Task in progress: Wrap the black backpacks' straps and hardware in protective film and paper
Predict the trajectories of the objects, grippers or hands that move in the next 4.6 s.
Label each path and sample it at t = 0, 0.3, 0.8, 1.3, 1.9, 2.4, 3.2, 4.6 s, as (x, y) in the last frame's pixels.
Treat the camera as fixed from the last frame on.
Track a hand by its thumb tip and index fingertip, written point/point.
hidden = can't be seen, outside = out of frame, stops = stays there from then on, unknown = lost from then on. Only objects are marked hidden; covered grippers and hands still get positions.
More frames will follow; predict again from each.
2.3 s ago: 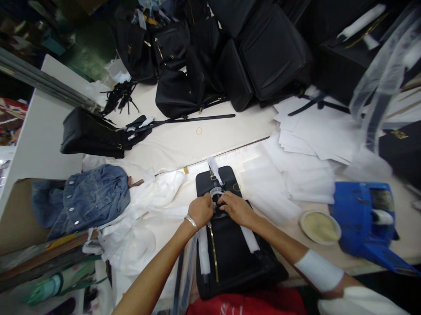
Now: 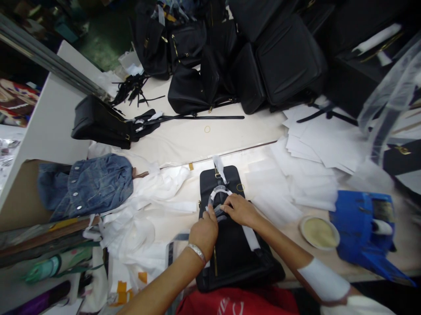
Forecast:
clear plastic strap sleeve: (217, 213) (219, 212) (222, 210) (221, 209) (217, 210) (214, 215) (199, 223) (203, 205)
left hand: (208, 221)/(213, 206) (210, 222)/(215, 206) (209, 225)/(217, 207) (208, 226)/(215, 210) (208, 227)/(211, 224) (209, 237)/(214, 221) (189, 242)/(189, 240) (188, 210)/(193, 208)
right hand: (224, 207)/(227, 209) (225, 208)/(227, 210) (229, 204)/(231, 207) (233, 201)/(233, 203) (237, 201)/(236, 200) (225, 223)/(227, 224) (213, 218)/(213, 221) (216, 202)/(216, 204)

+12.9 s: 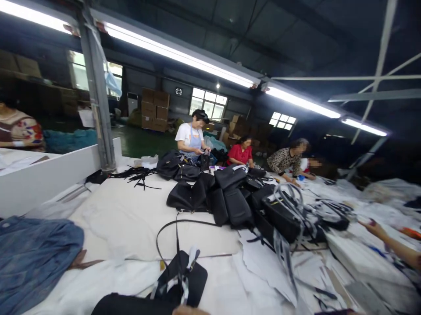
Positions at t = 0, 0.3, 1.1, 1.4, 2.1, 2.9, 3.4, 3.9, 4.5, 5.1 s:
black backpack with gold zipper: (158, 299) outside outside outside outside outside outside outside outside outside

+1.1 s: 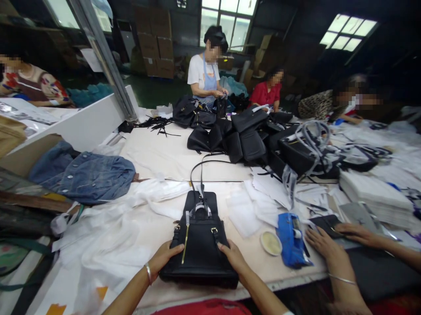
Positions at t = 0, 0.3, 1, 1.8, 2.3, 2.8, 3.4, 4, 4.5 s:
black backpack with gold zipper: (200, 245) (210, 235) (215, 236) (219, 237) (220, 234) (221, 230) (208, 248) (208, 239) (224, 235)
small white wrapping sheet: hidden hidden hidden hidden hidden (254, 214) (199, 234) (197, 230) (208, 230)
left hand: (183, 245)/(188, 243) (200, 241)/(197, 237) (201, 244)/(194, 246) (203, 240)/(198, 235) unknown
right hand: (219, 244)/(217, 241) (231, 237)/(230, 235) (239, 246)/(238, 242) (252, 229)/(257, 220) (312, 232)/(312, 226) (301, 225)/(297, 214) (201, 236)/(196, 222) (215, 227)/(216, 209) (236, 199)/(230, 192)

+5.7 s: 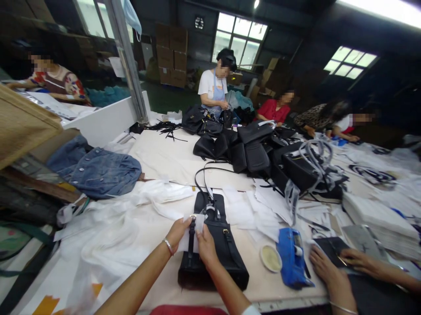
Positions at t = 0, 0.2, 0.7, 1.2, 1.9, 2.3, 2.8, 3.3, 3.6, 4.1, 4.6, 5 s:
small white wrapping sheet: (195, 233) (193, 232) (195, 229) (199, 227) (203, 230) (204, 232) (204, 230) (204, 228) (207, 226) stops
left hand: (195, 218)/(198, 219) (194, 218)/(196, 219) (195, 219)/(197, 217) (202, 226)/(204, 220) (206, 227)/(209, 220) (206, 227)/(210, 224) (207, 224)/(208, 219) (207, 224)/(207, 221) (209, 226)/(211, 224) (210, 230)/(211, 228) (212, 230)/(214, 227) (208, 227)/(207, 225)
right hand: (199, 230)/(197, 223) (197, 230)/(196, 222) (196, 231)/(196, 221) (204, 227)/(208, 216) (207, 220)/(207, 218) (208, 221)/(209, 220) (212, 217)/(209, 218) (210, 223)/(204, 221) (210, 223)/(209, 225) (210, 227)/(209, 223) (213, 224)/(215, 230) (214, 225)/(213, 228)

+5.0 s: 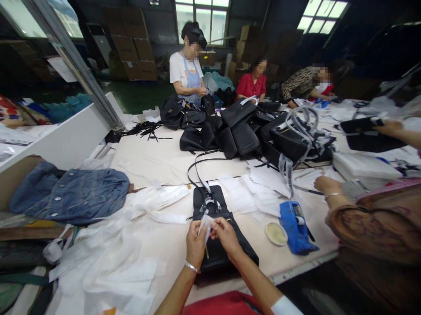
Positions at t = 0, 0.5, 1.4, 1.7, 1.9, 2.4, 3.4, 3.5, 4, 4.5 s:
small white wrapping sheet: (207, 227) (210, 227) (211, 232) (213, 236) (208, 237) (215, 234) (209, 233) (210, 236) (210, 228) (208, 224)
left hand: (206, 226)/(206, 224) (210, 231)/(212, 226) (215, 229)/(214, 225) (218, 230)/(217, 228) (213, 230)/(211, 228) (221, 230)/(216, 227) (216, 229)/(212, 227) (215, 228)/(213, 228) (213, 225)/(212, 227) (211, 222)/(210, 224)
right hand: (212, 222)/(212, 225) (215, 223)/(215, 229) (216, 225)/(216, 228) (230, 235)/(228, 234) (283, 240)/(279, 241) (313, 236)/(312, 244) unknown

